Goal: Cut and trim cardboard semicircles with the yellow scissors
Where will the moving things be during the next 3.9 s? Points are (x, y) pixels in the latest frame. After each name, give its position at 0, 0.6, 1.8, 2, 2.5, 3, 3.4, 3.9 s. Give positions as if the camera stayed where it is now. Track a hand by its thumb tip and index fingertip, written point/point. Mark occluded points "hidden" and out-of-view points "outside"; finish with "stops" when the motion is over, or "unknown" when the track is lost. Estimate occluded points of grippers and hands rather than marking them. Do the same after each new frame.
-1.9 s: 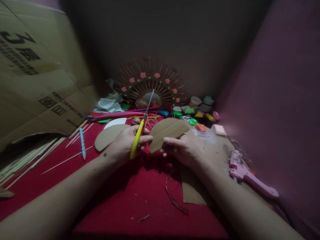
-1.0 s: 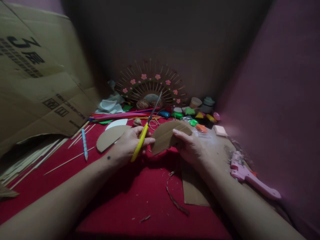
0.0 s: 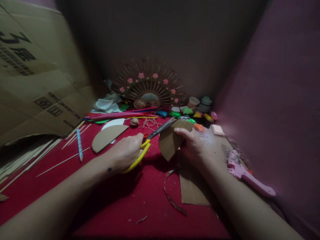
scissors with yellow and red handles: (148, 140) (146, 141) (147, 141) (147, 141) (146, 141) (142, 135) (146, 141) (145, 142)
left hand: (147, 145)/(142, 148) (144, 148)/(141, 149) (146, 148)/(141, 149) (145, 148)/(141, 150) (142, 150)/(139, 150) (141, 143)/(137, 146) (144, 147)/(138, 149) (143, 149)/(137, 152)
right hand: (177, 130)/(177, 125) (176, 130)/(177, 126) (175, 132)/(176, 129) (175, 133)/(176, 131) (174, 133)/(175, 130) (174, 133)/(175, 131) (173, 135)/(174, 134) (173, 135)/(174, 134)

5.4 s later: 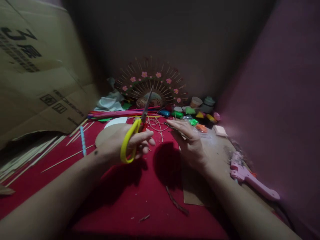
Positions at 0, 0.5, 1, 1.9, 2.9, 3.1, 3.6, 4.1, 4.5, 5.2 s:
scissors with yellow and red handles: (140, 123) (131, 118) (143, 130) (153, 137) (152, 136) (152, 136) (151, 136) (150, 133) (152, 136) (151, 137)
ridged brown cardboard semicircle: (178, 129) (162, 126) (184, 124) (185, 123) stops
left hand: (153, 132)/(150, 140) (152, 134)/(145, 127) (147, 136)/(144, 137) (152, 143)/(149, 145) (151, 142)/(147, 143) (152, 142)/(148, 144) (150, 142)/(147, 143) (151, 141)/(144, 143) (152, 143)/(148, 144) (151, 144)/(147, 145)
right hand: (173, 133)/(167, 123) (178, 132)/(183, 112) (179, 126)/(179, 119) (182, 125)/(182, 119) (181, 125)/(181, 117) (181, 125)/(180, 118) (181, 126)/(182, 117) (183, 125)/(180, 117) (181, 127)/(180, 118) (181, 127)/(181, 118)

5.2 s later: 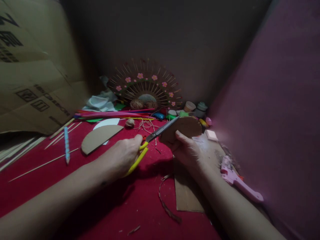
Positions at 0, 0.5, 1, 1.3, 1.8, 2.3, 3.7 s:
scissors with yellow and red handles: (146, 142) (145, 138) (148, 140) (148, 140) (142, 155) (155, 163) (155, 163)
ridged brown cardboard semicircle: (182, 129) (180, 129) (183, 127) (183, 127) (181, 128) (172, 133) (170, 147)
smooth brown cardboard semicircle: (99, 138) (99, 138) (99, 138) (99, 138) (99, 138) (106, 134) (176, 151)
left hand: (144, 149)/(140, 150) (142, 146)/(138, 145) (144, 147)/(140, 147) (144, 148)/(139, 149) (143, 153)/(136, 147) (110, 139)/(101, 130) (171, 135)/(171, 128)
right hand: (176, 132)/(176, 122) (176, 132)/(175, 123) (181, 128)/(185, 128) (181, 128)/(185, 128) (177, 132)/(180, 131) (166, 142)/(165, 133) (181, 127)/(180, 124)

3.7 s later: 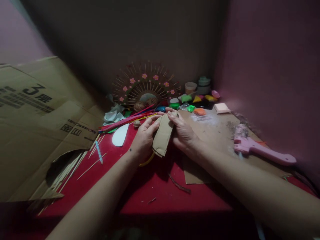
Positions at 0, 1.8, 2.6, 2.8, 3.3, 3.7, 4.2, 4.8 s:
ridged brown cardboard semicircle: (166, 133) (173, 131) (170, 128) (165, 122) (161, 124) (162, 133) (157, 121) (162, 126)
smooth brown cardboard semicircle: (163, 135) (173, 133) (169, 129) (166, 123) (160, 126) (160, 135) (152, 123) (158, 129)
left hand: (162, 122)/(163, 116) (177, 148)/(173, 125) (169, 132)/(171, 127) (164, 131)/(163, 125) (155, 132)/(154, 130) (157, 138)/(154, 138) (153, 133)/(151, 118) (143, 119)/(148, 115)
right hand: (168, 113)/(169, 110) (171, 118)/(176, 114) (170, 113)/(174, 108) (169, 114)/(170, 107) (167, 127)/(164, 122) (165, 141)/(159, 142) (162, 127)/(158, 126) (164, 126)/(159, 129)

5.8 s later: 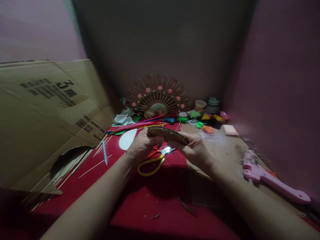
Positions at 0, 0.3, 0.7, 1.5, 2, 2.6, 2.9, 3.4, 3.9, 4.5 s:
ridged brown cardboard semicircle: (168, 134) (168, 135) (167, 137) (172, 142) (175, 144) (176, 145) (176, 144) (176, 147) (172, 143) (173, 142)
smooth brown cardboard semicircle: (168, 136) (168, 138) (167, 139) (172, 144) (177, 144) (178, 145) (178, 144) (177, 147) (172, 145) (173, 144)
left hand: (165, 141)/(165, 135) (164, 141)/(164, 134) (162, 142)/(163, 136) (172, 143)/(171, 138) (173, 141)/(174, 136) (171, 140)/(172, 143) (172, 142)/(174, 141) (175, 143)/(175, 142) (174, 144)/(175, 137) (174, 143)/(174, 138)
right hand: (170, 143)/(165, 139) (170, 145)/(164, 136) (170, 146)/(162, 138) (173, 141)/(167, 133) (176, 137)/(168, 136) (177, 137)/(168, 138) (176, 136)/(166, 139) (175, 138)/(167, 136) (173, 141)/(168, 133) (172, 140)/(168, 134)

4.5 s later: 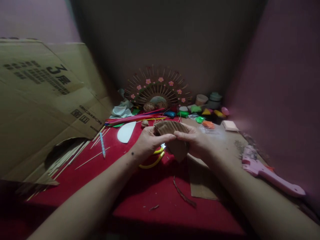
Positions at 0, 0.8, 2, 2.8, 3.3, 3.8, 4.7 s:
ridged brown cardboard semicircle: (174, 135) (168, 133) (165, 128) (174, 135) (174, 135) (172, 130) (161, 125)
smooth brown cardboard semicircle: (174, 137) (168, 135) (164, 130) (174, 137) (174, 137) (172, 132) (161, 127)
left hand: (175, 136)/(175, 130) (161, 126)/(162, 128) (163, 124)/(162, 119) (177, 142)/(178, 130) (177, 141)/(178, 131) (176, 138)/(176, 129) (164, 128)/(158, 132)
right hand: (173, 133)/(168, 127) (175, 145)/(165, 131) (176, 137)/(168, 126) (174, 135)/(170, 131) (175, 137)/(170, 132) (176, 134)/(174, 133) (165, 140)/(162, 130)

